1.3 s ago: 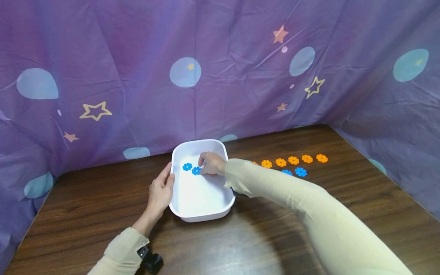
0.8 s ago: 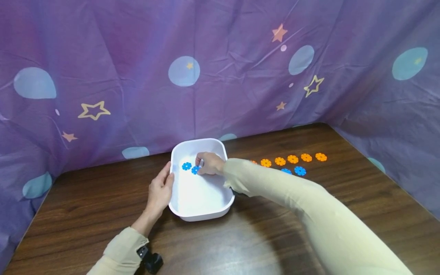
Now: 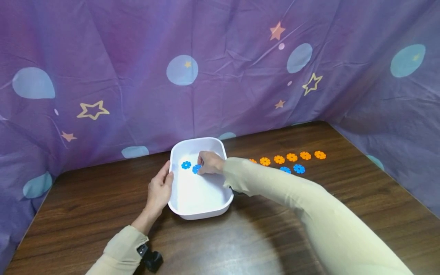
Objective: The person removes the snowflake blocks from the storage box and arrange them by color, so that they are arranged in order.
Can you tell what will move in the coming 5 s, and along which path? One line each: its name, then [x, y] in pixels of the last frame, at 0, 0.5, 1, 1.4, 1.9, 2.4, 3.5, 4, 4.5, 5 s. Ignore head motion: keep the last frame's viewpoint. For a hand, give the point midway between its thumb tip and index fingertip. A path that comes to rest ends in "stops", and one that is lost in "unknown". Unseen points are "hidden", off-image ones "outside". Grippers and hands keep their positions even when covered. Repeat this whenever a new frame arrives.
blue snowflake block: [197, 169] [196, 169] [191, 159] [208, 148] [258, 145] [305, 155] [312, 166] stops
right hand: [206, 169] [205, 167] [202, 157] [217, 146] [267, 143] [310, 154] [319, 167] [319, 167] [318, 163] [267, 150]

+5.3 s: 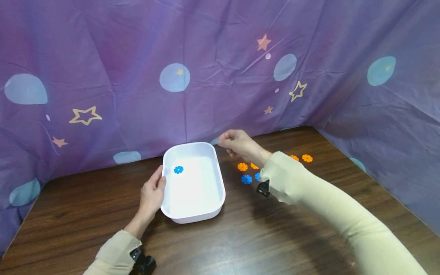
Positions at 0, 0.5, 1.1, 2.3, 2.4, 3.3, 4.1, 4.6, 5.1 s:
blue snowflake block: [179, 170] [179, 170] [179, 170] [178, 169] [178, 169] [177, 169] [176, 162] [175, 155] [205, 142]
right hand: [225, 143] [185, 141] [187, 159] unknown

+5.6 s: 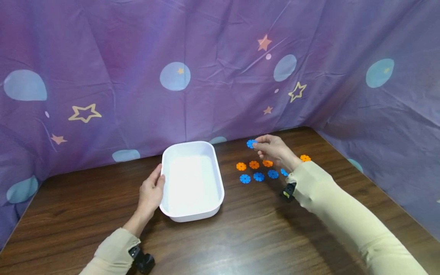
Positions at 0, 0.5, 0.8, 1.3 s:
blue snowflake block: [252, 144] [294, 150] [308, 158] [310, 167]
right hand: [260, 143] [300, 149] [313, 158] [316, 167]

